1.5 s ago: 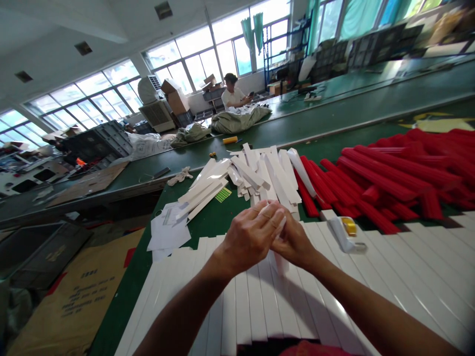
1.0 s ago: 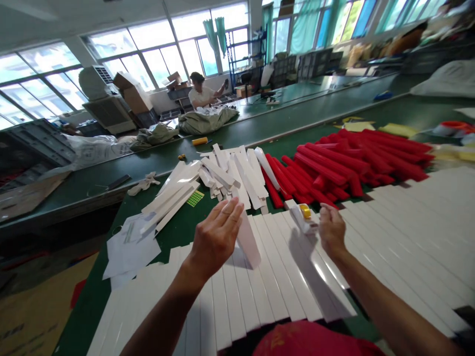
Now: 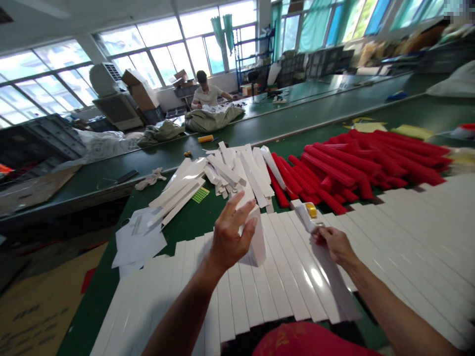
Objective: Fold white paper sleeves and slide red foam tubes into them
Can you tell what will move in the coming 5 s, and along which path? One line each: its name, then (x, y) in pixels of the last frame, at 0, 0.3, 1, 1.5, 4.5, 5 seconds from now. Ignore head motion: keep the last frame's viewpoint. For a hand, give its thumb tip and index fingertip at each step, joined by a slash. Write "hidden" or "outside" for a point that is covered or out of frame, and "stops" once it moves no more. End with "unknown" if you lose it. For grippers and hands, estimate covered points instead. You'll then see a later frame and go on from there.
white paper sleeve: (256, 235) (249, 230) (249, 220) (250, 208) hidden hidden
white paper sleeve: hidden hidden hidden hidden (225, 201) (250, 229)
left hand: (252, 219)/(256, 203) (248, 207)/(251, 196) (256, 205)/(240, 179) (254, 210)/(257, 191) (181, 209)/(185, 203) (217, 204)/(211, 189)
right hand: (314, 228)/(319, 231) (313, 232)/(320, 234) (252, 197)/(257, 199) (252, 200)/(263, 204) (256, 196)/(260, 180) (256, 252)/(254, 246)

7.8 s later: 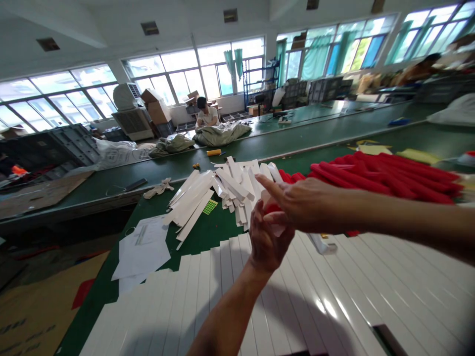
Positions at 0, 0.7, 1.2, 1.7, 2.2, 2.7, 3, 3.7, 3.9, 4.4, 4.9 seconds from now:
left hand: (295, 224)/(264, 201) (260, 210)/(262, 196) (261, 209)/(267, 202) (269, 218)/(271, 199) (268, 214)/(274, 201) (268, 220)/(274, 202) (270, 222)/(280, 204) (262, 215)/(274, 202) (264, 218)/(277, 205) stops
right hand: (267, 212)/(267, 186) (274, 204)/(266, 199) (272, 206)/(271, 201) (259, 229)/(267, 202) stops

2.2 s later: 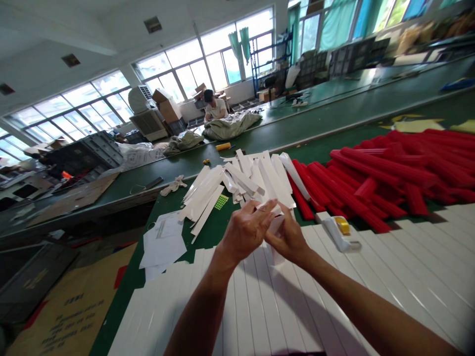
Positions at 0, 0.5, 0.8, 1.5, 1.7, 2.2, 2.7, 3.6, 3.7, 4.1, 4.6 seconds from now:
white paper sleeve: (276, 235) (276, 238) (280, 240) (278, 234) (279, 236) (278, 238) (272, 235) (279, 244) (279, 245) (285, 237) (279, 237)
left hand: (272, 215)/(278, 200) (272, 221)/(279, 201) (276, 222)/(286, 203) (267, 215)/(279, 200) (269, 218)/(282, 204) (267, 219)/(281, 205) (268, 217)/(280, 205) (282, 218)/(266, 188) (282, 219)/(265, 190) (285, 222)/(275, 193) (280, 230)/(284, 208)

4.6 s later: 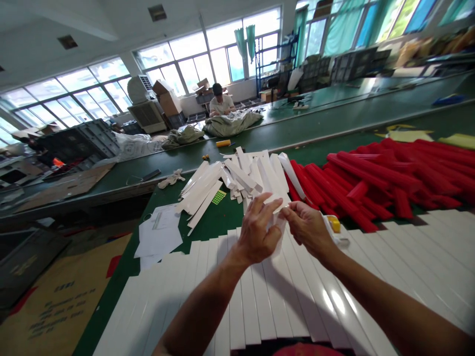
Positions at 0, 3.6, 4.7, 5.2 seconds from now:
white paper sleeve: hidden (229, 265) (290, 226) (268, 219)
left hand: (279, 221)/(284, 201) (237, 226)/(224, 213) (294, 226)/(273, 203) (278, 219)/(255, 199)

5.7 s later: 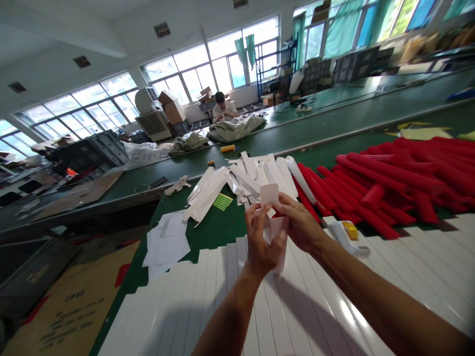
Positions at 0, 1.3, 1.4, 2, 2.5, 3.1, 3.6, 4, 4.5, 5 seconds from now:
white paper sleeve: (278, 235) (275, 245) (276, 246) (280, 247) (281, 239) (276, 222) (272, 221) (273, 222) (271, 224) (274, 213)
left hand: (280, 227)/(270, 206) (270, 218)/(277, 204) (273, 222)/(280, 207) (274, 220)/(285, 205) (275, 216)/(283, 201) (273, 205)/(278, 193) (273, 202)/(280, 191) (274, 206)/(281, 193) (274, 207)/(263, 180) (274, 217)/(279, 197)
right hand: (273, 204)/(264, 195) (261, 231)/(264, 203) (261, 231)/(263, 203) (262, 229)/(261, 206) (364, 239)/(361, 243) (360, 243)/(363, 249) (356, 254)/(362, 256) (319, 236)/(320, 235) (271, 203)/(276, 200) (274, 205)/(281, 210)

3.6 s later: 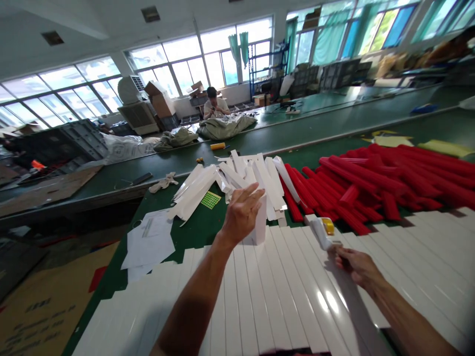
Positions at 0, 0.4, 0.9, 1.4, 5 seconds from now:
left hand: (260, 201)/(267, 190) (261, 205)/(267, 193) (260, 206)/(251, 179) (260, 216)/(265, 196) (171, 222)/(185, 223)
right hand: (333, 249)/(338, 251) (301, 234)/(303, 232) (257, 202)/(262, 199) (261, 204)/(267, 209) (276, 233)/(270, 214)

